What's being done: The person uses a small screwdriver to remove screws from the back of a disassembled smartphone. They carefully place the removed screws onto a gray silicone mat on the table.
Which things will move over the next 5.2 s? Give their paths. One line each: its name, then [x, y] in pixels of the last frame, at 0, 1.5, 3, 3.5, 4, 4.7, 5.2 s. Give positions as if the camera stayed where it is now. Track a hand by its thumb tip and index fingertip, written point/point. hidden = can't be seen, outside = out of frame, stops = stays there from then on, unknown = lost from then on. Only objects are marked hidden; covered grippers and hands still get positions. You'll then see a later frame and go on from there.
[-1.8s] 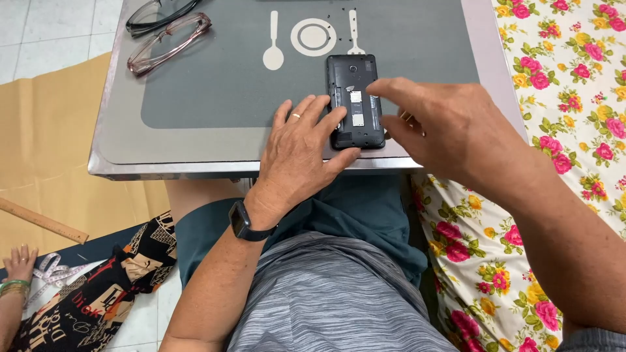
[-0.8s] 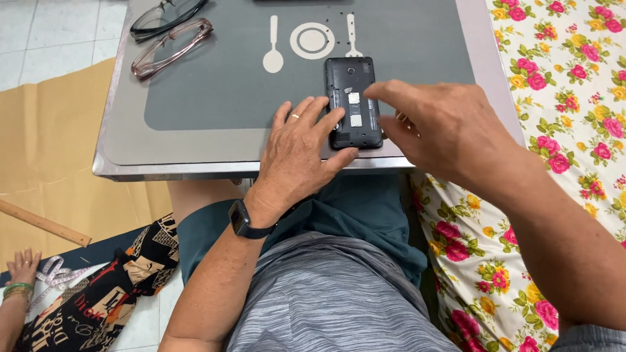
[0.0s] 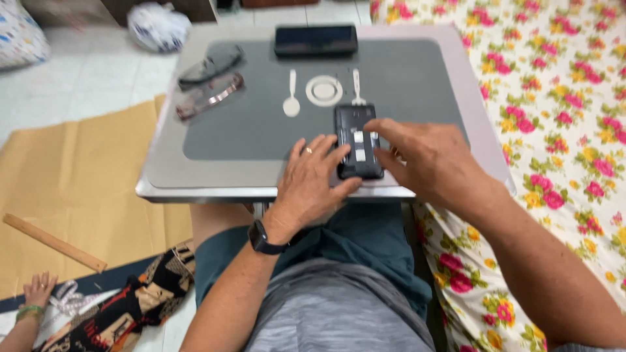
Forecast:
right hand: [376, 151]/[368, 129] [384, 149]/[371, 130] [381, 158]/[361, 134] [382, 158]/[363, 150] [380, 156]/[362, 134] [382, 155]/[362, 135] [382, 151]/[368, 139]

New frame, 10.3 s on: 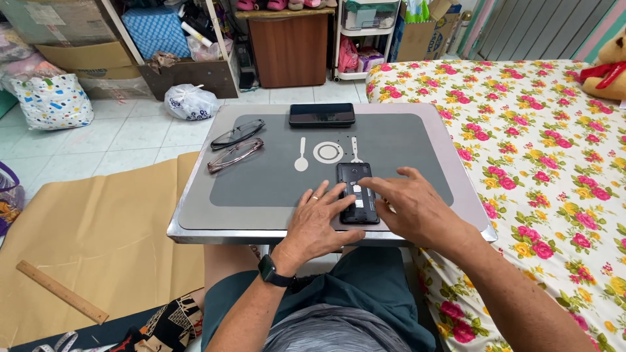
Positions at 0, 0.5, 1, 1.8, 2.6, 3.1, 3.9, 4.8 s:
right hand: [379, 203]/[361, 187] [378, 205]/[362, 194] [379, 204]/[364, 195] [378, 203]/[365, 197] [377, 199]/[360, 191] [377, 205]/[359, 197] [376, 193]/[370, 194] [374, 198]/[372, 196]

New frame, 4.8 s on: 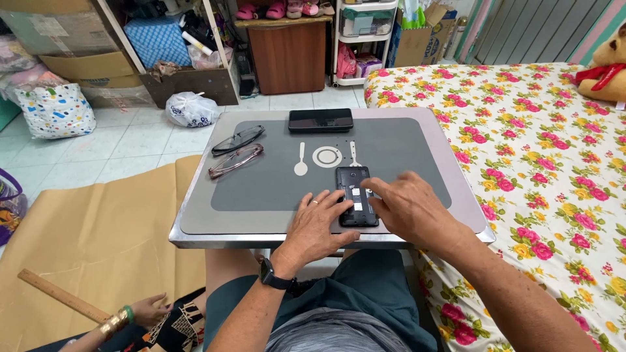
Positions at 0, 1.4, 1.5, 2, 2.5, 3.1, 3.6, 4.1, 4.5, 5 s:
right hand: [373, 200]/[370, 199] [374, 203]/[359, 194] [377, 207]/[362, 197] [376, 201]/[363, 194] [376, 202]/[357, 186] [380, 207]/[361, 191] [377, 207]/[360, 195] [373, 201]/[358, 187] [372, 205]/[353, 187] [376, 206]/[361, 198]

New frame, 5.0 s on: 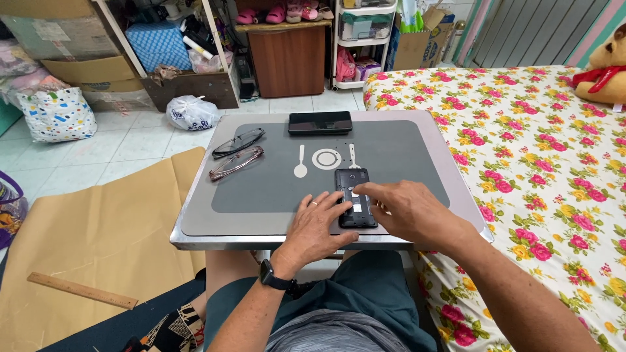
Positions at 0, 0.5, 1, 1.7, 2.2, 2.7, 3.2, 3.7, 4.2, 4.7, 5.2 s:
right hand: [375, 207]/[360, 199] [373, 205]/[355, 188] [373, 201]/[360, 188] [379, 211]/[357, 199] [374, 205]/[356, 185] [374, 202]/[359, 188] [375, 200]/[364, 191] [376, 211]/[356, 202] [371, 206]/[365, 205] [375, 199]/[364, 194] [375, 207]/[355, 196]

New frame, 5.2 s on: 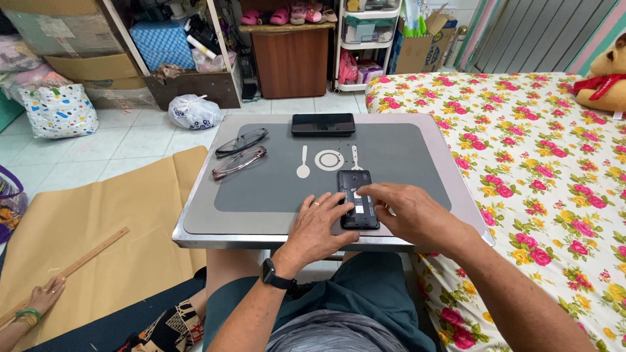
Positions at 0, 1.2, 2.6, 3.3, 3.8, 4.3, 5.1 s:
right hand: [378, 208]/[358, 197] [377, 204]/[368, 189] [377, 212]/[356, 199] [376, 211]/[360, 205] [377, 206]/[362, 196] [382, 201]/[364, 186] [379, 204]/[362, 191]

